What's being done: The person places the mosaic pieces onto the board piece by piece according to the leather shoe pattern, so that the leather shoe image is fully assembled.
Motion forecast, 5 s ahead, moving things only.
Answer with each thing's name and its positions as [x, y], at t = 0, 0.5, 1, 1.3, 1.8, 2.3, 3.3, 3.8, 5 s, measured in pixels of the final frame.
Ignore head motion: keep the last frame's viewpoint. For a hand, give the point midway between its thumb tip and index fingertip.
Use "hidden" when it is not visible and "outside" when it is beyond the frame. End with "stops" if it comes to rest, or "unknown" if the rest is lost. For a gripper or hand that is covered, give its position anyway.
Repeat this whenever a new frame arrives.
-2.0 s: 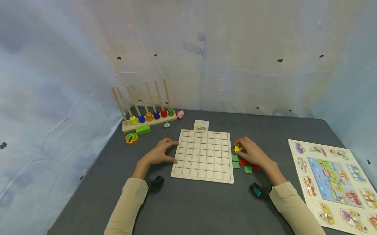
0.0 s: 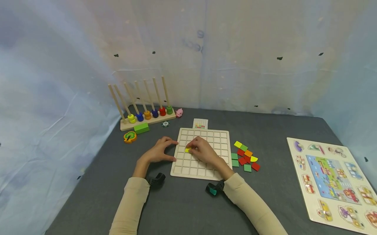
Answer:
yellow quarter-circle tile: [254, 159] [254, 159] [253, 158] [253, 158] [255, 154] [223, 146] [201, 151] stops
right hand: [185, 149] [206, 143] [241, 153] [250, 158] [251, 156] [220, 146] [198, 149] [220, 143] [243, 148]

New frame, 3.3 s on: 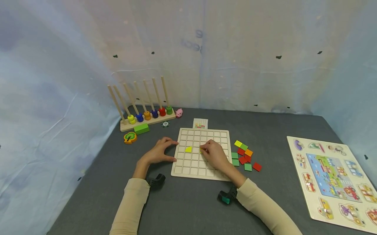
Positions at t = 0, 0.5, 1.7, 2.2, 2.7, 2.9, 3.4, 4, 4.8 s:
orange square tile: [249, 153] [249, 153] hidden [249, 151] [209, 149] [194, 152] [187, 155] stops
right hand: [198, 149] [220, 142] [243, 147] [247, 153] [207, 148] [194, 152] [186, 156] [190, 155] [234, 144]

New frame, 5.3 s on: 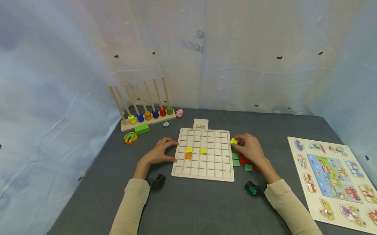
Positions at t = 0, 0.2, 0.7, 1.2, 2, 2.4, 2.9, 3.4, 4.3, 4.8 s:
yellow square tile: [234, 141] [218, 145] [195, 157] stops
lime green square tile: [245, 149] [245, 149] [245, 149] [245, 149] [245, 149] [245, 149] [232, 146] [196, 158] [186, 163] [187, 163]
right hand: [231, 143] [216, 147] [194, 159] [194, 158] [241, 146] [242, 149] [229, 147] [193, 161] [186, 166] [210, 154]

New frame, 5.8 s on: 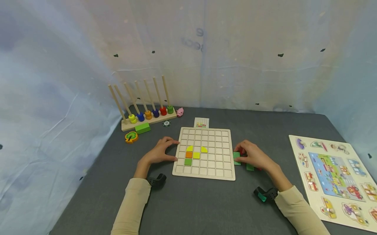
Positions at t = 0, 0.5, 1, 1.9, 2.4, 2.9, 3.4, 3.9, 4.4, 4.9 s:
green square tile: [236, 155] [225, 151] [210, 153] [238, 143] stops
red square tile: [242, 151] [242, 151] [242, 151] [242, 151] [231, 150] [197, 162] stops
right hand: [233, 157] [223, 150] [208, 152] [239, 144] [229, 153] [195, 164] [194, 165] [217, 154] [238, 161] [242, 161]

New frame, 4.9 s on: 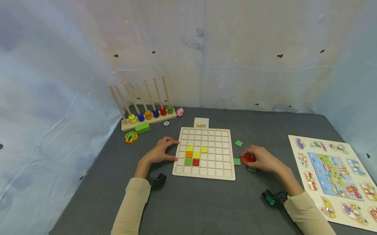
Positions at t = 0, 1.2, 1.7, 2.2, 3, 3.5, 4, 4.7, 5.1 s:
red square tile: [244, 160] [204, 163] stops
green square tile: [237, 161] [237, 161] [237, 161] [237, 161] [237, 161] [238, 161] [220, 163] [210, 164] [212, 164]
right hand: [242, 161] [202, 166] [205, 162] [232, 151] [237, 160] [234, 161] [217, 163] [210, 167] [215, 163]

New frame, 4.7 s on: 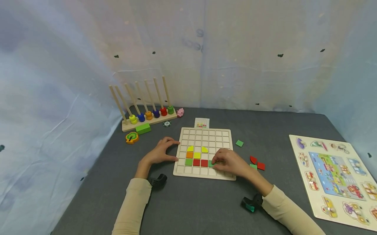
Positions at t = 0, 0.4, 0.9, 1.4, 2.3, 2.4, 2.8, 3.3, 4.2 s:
green square tile: [254, 166] [254, 167] [253, 167] [253, 167] [221, 165] stops
right hand: [211, 167] [216, 163] [237, 165] [249, 169] [220, 168] [219, 168] [219, 168] [228, 160] [237, 144]

